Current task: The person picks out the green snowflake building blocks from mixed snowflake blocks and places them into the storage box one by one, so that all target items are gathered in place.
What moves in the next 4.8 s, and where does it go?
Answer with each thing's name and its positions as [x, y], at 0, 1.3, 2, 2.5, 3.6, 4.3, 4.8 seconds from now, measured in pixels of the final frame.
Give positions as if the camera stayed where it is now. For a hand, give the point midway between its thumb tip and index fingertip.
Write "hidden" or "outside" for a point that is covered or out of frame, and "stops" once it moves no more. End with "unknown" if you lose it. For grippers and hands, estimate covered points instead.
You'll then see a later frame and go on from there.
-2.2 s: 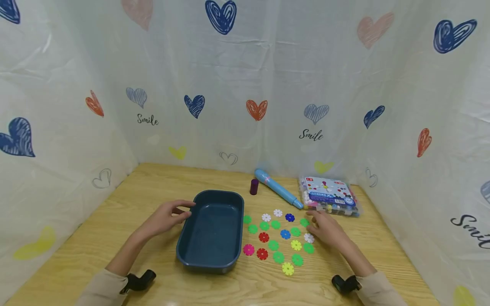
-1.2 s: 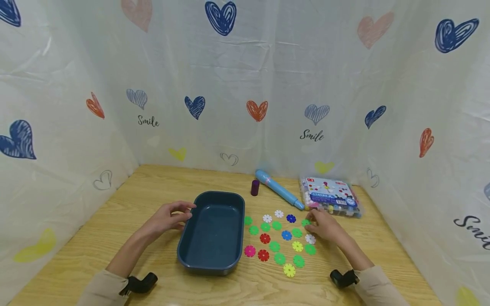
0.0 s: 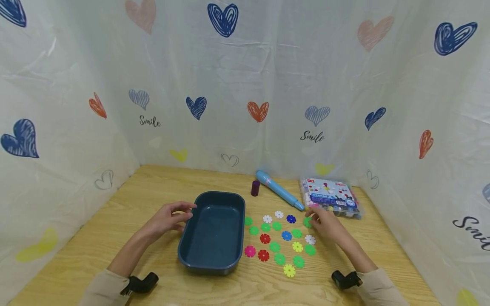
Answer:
green snowflake block: [308, 222] [279, 203] [257, 202] [246, 202] [219, 202] [209, 209] [207, 213]
right hand: [308, 220] [277, 202] [253, 200] [242, 199] [216, 200] [206, 208] [206, 208]

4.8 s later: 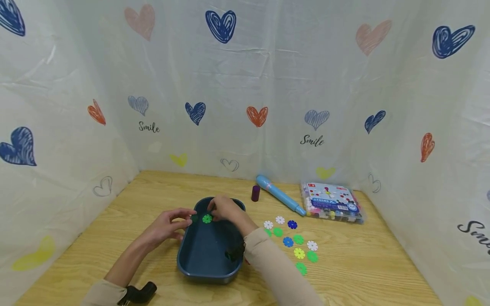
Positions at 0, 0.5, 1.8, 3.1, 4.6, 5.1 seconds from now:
green snowflake block: [299, 240] [299, 240] [299, 240] [298, 236] [277, 214] [256, 206]
right hand: [205, 214] [212, 204] [297, 238] [297, 240] [274, 211] [250, 203]

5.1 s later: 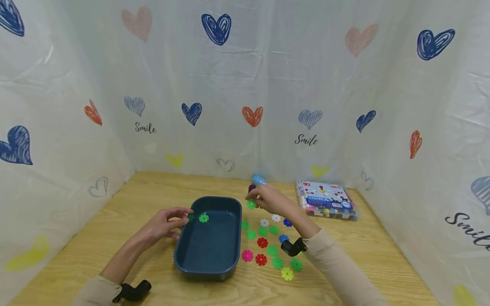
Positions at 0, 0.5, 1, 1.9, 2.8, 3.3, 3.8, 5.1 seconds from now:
green snowflake block: [252, 203] [235, 203] [216, 207] [202, 222] [203, 226] stops
right hand: [246, 201] [231, 199] [212, 205] [199, 220] [200, 216] [221, 204] [269, 217] [306, 255]

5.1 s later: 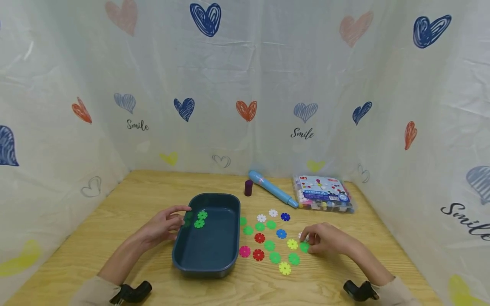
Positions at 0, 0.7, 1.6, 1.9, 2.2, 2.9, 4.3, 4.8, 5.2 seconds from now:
green snowflake block: [304, 247] [305, 247] [304, 246] [300, 236] [291, 224] [250, 205] [202, 215] [199, 227] [197, 232]
right hand: [303, 250] [303, 249] [303, 245] [299, 234] [288, 223] [247, 204] [198, 213] [196, 225] [194, 230]

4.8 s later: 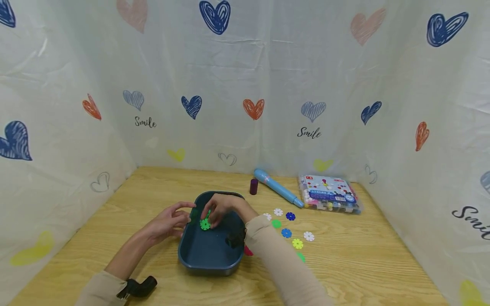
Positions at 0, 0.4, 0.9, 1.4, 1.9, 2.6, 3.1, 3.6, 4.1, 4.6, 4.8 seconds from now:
green snowflake block: [302, 258] [302, 258] [302, 258] [302, 258] [302, 258] [302, 258] [300, 257] [301, 255] [300, 254] [294, 236] [280, 223]
right hand: [202, 222] [200, 227] [205, 217] [244, 205] [283, 235] [296, 260] [297, 260] [298, 260] [298, 255] [291, 234] [276, 222]

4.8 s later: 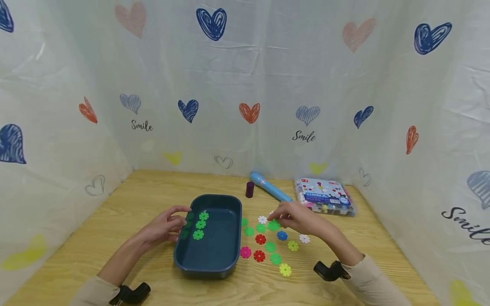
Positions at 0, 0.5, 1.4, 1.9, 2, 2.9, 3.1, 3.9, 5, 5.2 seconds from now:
green snowflake block: [275, 224] [249, 214] [220, 210] [208, 222] [207, 224] [196, 242] stops
right hand: [271, 223] [245, 212] [215, 208] [204, 220] [203, 221] [191, 240] [192, 236] [255, 217] [269, 247] [268, 248]

